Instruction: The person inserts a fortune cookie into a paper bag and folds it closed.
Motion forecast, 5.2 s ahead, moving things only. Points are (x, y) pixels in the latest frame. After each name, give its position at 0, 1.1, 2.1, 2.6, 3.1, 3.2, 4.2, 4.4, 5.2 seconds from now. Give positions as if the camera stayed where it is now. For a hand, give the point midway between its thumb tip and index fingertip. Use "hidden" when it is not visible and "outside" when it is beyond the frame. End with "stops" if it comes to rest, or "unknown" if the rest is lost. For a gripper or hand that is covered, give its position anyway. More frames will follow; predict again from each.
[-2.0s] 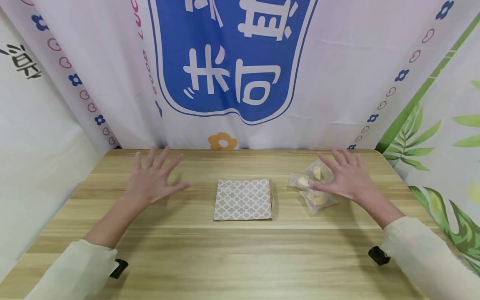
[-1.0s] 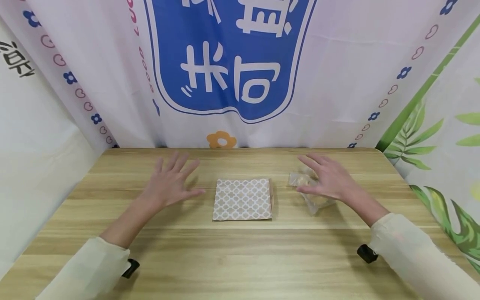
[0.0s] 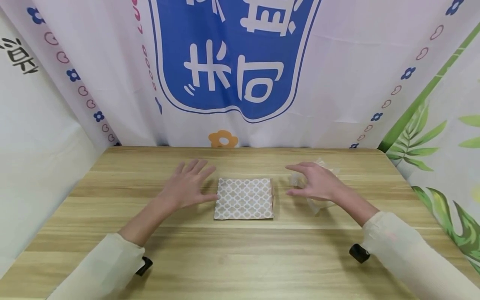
left hand: (210, 181) (232, 191) (238, 199) stops
right hand: (280, 178) (268, 189) (265, 195) (265, 196) (263, 195) stops

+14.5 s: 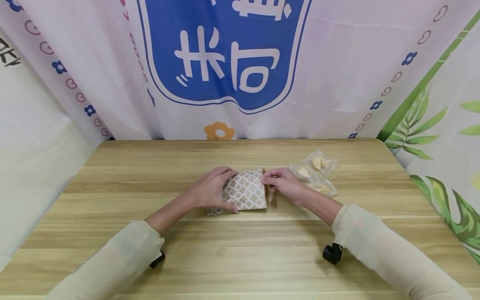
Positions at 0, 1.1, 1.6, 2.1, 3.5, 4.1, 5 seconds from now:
right hand: (254, 180) (257, 183) (257, 187) (258, 188) (261, 196) (261, 197) (260, 189)

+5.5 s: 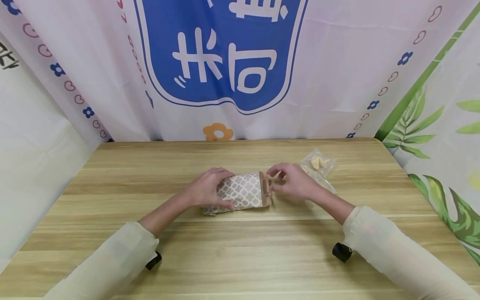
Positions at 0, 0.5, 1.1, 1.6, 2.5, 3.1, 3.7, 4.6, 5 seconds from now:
right hand: (263, 181) (270, 175) (282, 170) (291, 167) (293, 171) (290, 165) (287, 173) stops

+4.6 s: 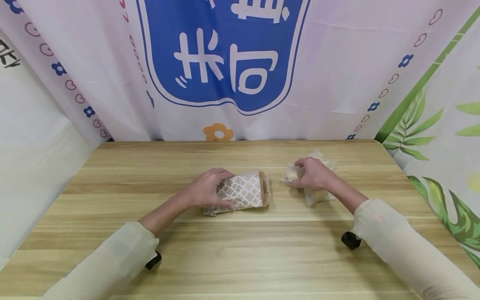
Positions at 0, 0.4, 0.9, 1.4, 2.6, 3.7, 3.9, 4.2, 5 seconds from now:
fortune cookie in clear wrapper: (294, 175) (292, 173) (290, 170) (288, 172) (276, 184) (271, 186) (269, 186) stops
right hand: (286, 174) (285, 173) (285, 168) (285, 171) (273, 184) (266, 187) stops

